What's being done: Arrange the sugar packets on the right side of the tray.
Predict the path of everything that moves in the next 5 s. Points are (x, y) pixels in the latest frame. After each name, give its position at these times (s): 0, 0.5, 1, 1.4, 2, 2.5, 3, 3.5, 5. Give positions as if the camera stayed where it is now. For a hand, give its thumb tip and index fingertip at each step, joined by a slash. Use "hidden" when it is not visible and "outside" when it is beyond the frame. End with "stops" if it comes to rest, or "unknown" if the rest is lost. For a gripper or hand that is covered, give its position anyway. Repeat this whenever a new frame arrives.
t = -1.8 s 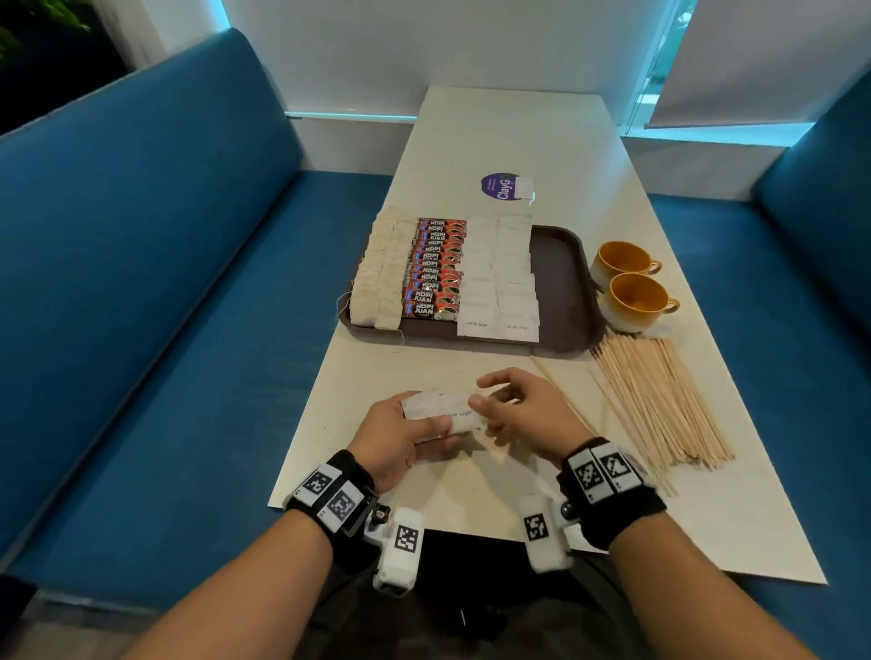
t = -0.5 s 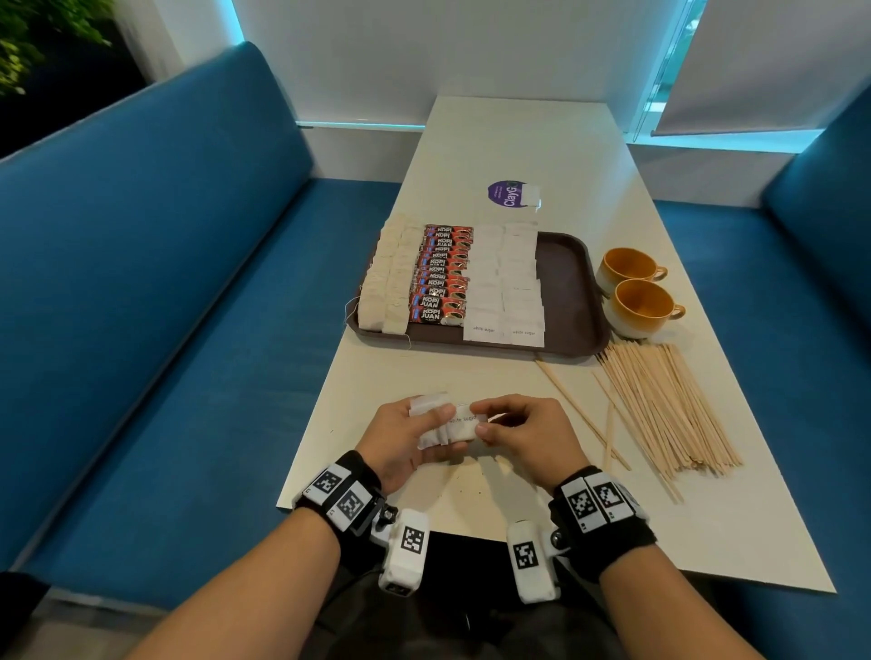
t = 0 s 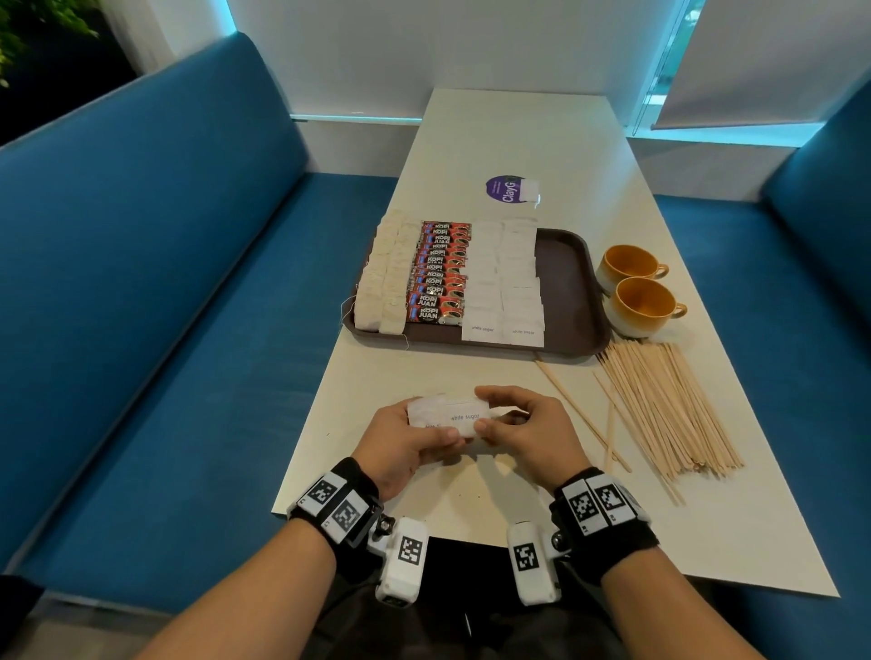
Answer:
white sugar packet: (465, 416) (532, 314) (524, 325) (522, 330) (522, 332) (522, 332) (522, 332) (522, 332) hidden
white sugar packet: hidden hidden hidden hidden hidden (501, 394) (440, 417) (455, 411) (522, 329)
left hand: (459, 436)/(451, 405) (453, 432)/(448, 406) (452, 433)/(448, 404) (453, 433)/(447, 407) (444, 437)/(449, 407) (422, 421)/(441, 411) (424, 396)/(447, 411) (449, 428)/(454, 409) (441, 429)/(451, 409)
right hand: (478, 428)/(476, 394) (536, 325)/(544, 302) (523, 333)/(534, 311) (527, 337)/(542, 313) (492, 382)/(496, 383) (514, 399)/(524, 406) (436, 422)/(440, 407) (476, 421)/(467, 410) (452, 361)/(457, 359)

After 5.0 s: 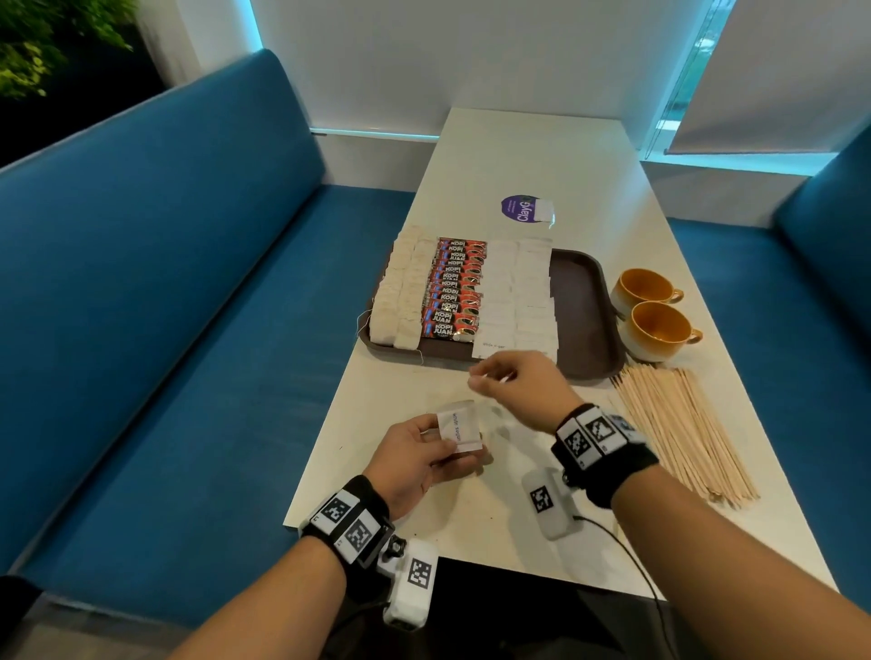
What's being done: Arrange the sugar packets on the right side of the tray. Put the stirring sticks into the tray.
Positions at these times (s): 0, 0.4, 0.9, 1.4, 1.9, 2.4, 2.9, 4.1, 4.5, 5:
small stack of white sugar packets: (460, 427) (473, 436) (487, 456) (510, 410) (536, 352) stops
bundle of wooden stirring sticks: (685, 430) (685, 430) (685, 430) (685, 430) (685, 430) (685, 430) (685, 430) (685, 430) (662, 421) (660, 425)
left hand: (455, 447)/(465, 427) (445, 411)/(457, 428) (472, 457)/(467, 426) (498, 403)/(490, 406) (495, 361)/(481, 337) (486, 359)/(483, 333) (488, 300)/(482, 279) (583, 416)/(595, 400) (614, 453)/(628, 453) (624, 439)/(669, 406)
right hand: (469, 379)/(473, 377) (490, 437)/(487, 425) (520, 460)/(503, 452) (532, 418)/(530, 403) (553, 351)/(551, 342) (560, 338)/(561, 330) (555, 331)/(554, 313) (716, 415)/(738, 403) (645, 458)/(713, 433) (673, 454)/(708, 434)

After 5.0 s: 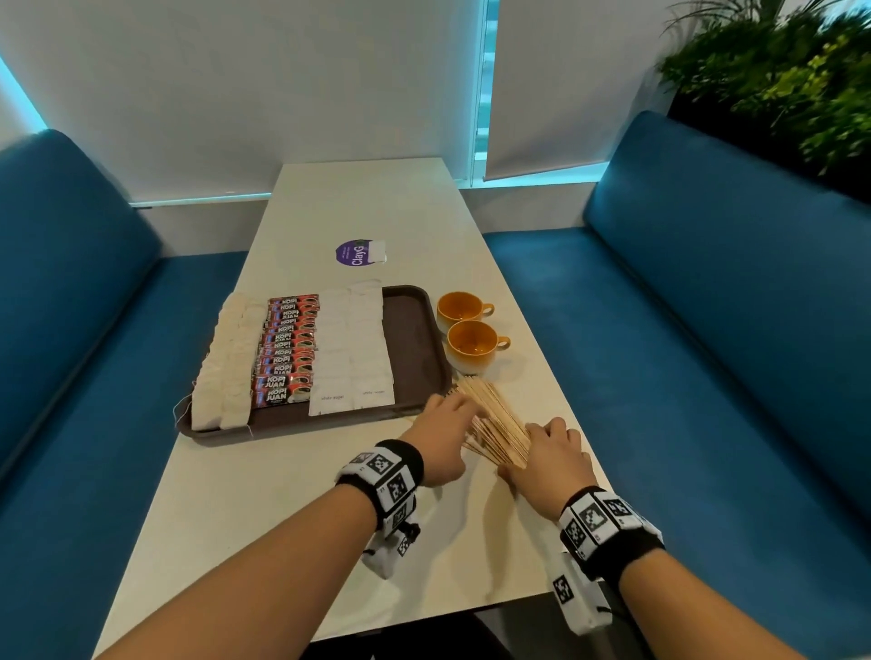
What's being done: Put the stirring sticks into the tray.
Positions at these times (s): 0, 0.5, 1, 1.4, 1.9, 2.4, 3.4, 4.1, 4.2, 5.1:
bundle of wooden stirring sticks: (497, 429) (494, 455) (430, 461) (412, 459) (412, 461) (398, 461) (372, 403) (299, 455) (297, 456) (304, 428)
left hand: (450, 457)/(484, 414) (468, 456)/(485, 421) (400, 475)/(407, 449) (387, 474)/(392, 456) (384, 473)/(392, 452) (378, 476)/(382, 456) (380, 431)/(373, 423) (343, 471)/(342, 447) (346, 475)/(343, 439) (348, 491)/(330, 486)
right hand: (495, 458)/(524, 428) (500, 476)/(497, 434) (449, 476)/(448, 456) (436, 478)/(432, 455) (426, 480)/(427, 457) (409, 485)/(416, 461) (356, 414)/(378, 383) (232, 405)/(256, 424) (228, 416)/(244, 425) (222, 383)/(255, 401)

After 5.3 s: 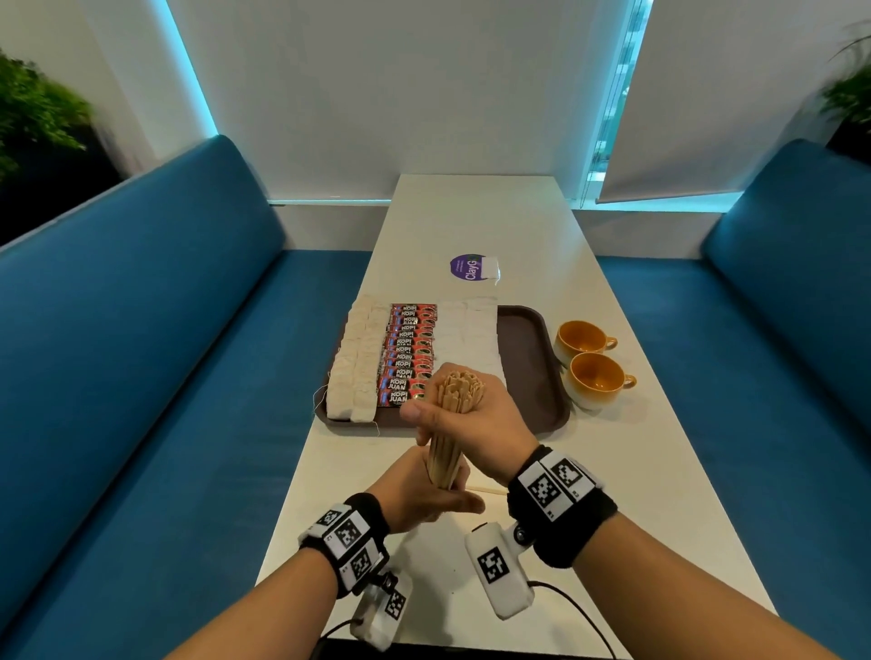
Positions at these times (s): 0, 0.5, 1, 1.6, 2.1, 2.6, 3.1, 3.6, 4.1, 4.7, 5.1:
bundle of wooden stirring sticks: (449, 435) (455, 459) (462, 429) (360, 469) (407, 455) (442, 477) (445, 475) (466, 465) (468, 460) (464, 454) (462, 453)
single wooden stirring stick: (486, 491) (486, 491) (467, 489) (444, 487) hidden hidden hidden hidden hidden hidden hidden
left hand: (487, 503)/(463, 491) (418, 497)/(437, 440) (465, 475)/(475, 450) (396, 470)/(390, 479) (444, 455)/(444, 476) (483, 498)/(463, 514) (496, 502)/(467, 506) (508, 510)/(487, 503) (503, 517)/(493, 510) (505, 516)/(485, 519) (490, 518)/(480, 529)
right hand: (406, 409)/(425, 412) (413, 445)/(431, 455) (417, 426)/(430, 425) (494, 490)/(493, 494) (442, 486)/(443, 493) (470, 374)/(466, 353) (446, 372)/(436, 357) (433, 376)/(459, 407) (434, 371)/(460, 400) (421, 388)/(438, 403) (439, 360)/(430, 395)

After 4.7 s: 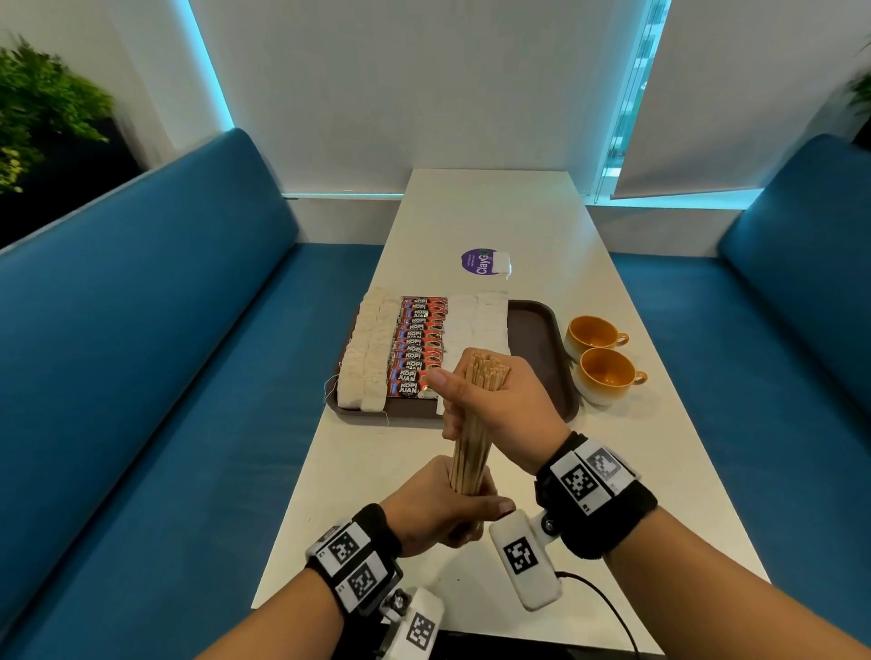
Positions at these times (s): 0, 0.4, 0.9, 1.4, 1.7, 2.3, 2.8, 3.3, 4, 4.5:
bundle of wooden stirring sticks: (472, 442) (471, 441) (459, 389) (481, 349) (485, 346) (533, 320) (517, 332) (519, 341) (520, 334) (527, 342)
left hand: (512, 505)/(492, 507) (497, 507)/(487, 517) (488, 451)/(468, 456) (504, 429)/(499, 423) (504, 452)/(496, 439) (413, 416)/(420, 408) (416, 434)/(422, 425) stops
right hand: (431, 375)/(448, 390) (449, 348)/(440, 382) (476, 331)/(479, 302) (461, 360)/(461, 349) (466, 350)/(468, 356) (517, 323)/(523, 338) (511, 338)/(523, 348) (531, 333)/(536, 337) (526, 357)/(527, 366) (523, 405)/(517, 403)

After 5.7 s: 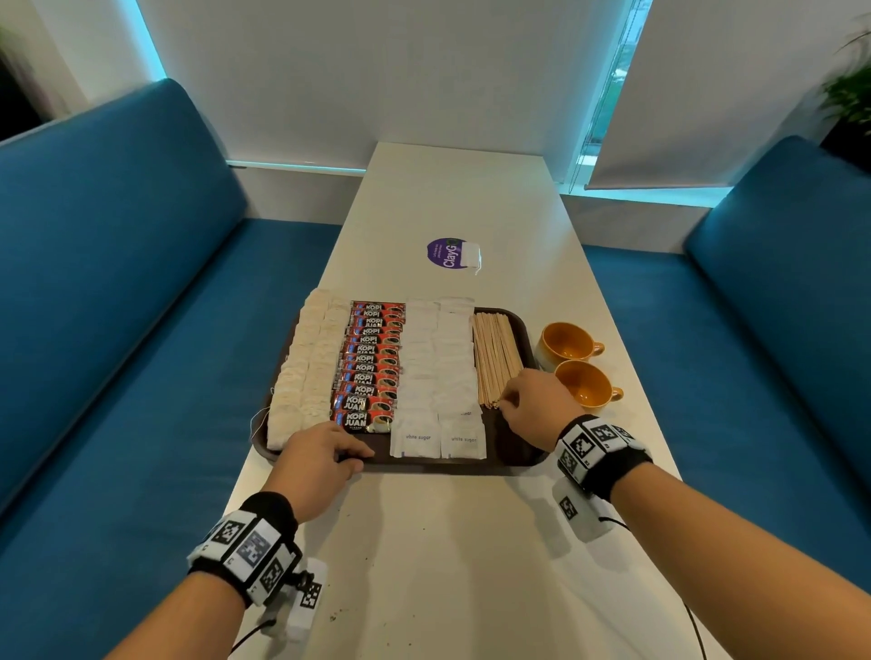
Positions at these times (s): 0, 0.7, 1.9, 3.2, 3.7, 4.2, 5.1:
bundle of wooden stirring sticks: (498, 359) (481, 302) stops
brown tray with packets: (407, 381) (407, 381) (403, 352) (397, 314) stops
orange cup: (565, 344) (565, 344) (565, 344) (565, 344) (568, 341) (548, 306) (525, 268)
left hand: (360, 460)/(375, 454) (335, 453)/(348, 451) (297, 412)/(279, 395) (527, 421)/(536, 415) (580, 457)/(594, 403) (570, 461)/(587, 400) (418, 365)/(427, 363)
right hand: (501, 399)/(503, 402) (518, 432)/(515, 413) (511, 425)/(532, 390) (637, 369)/(629, 366) (576, 354)/(575, 317) (557, 310)/(557, 288) (533, 270)/(536, 252)

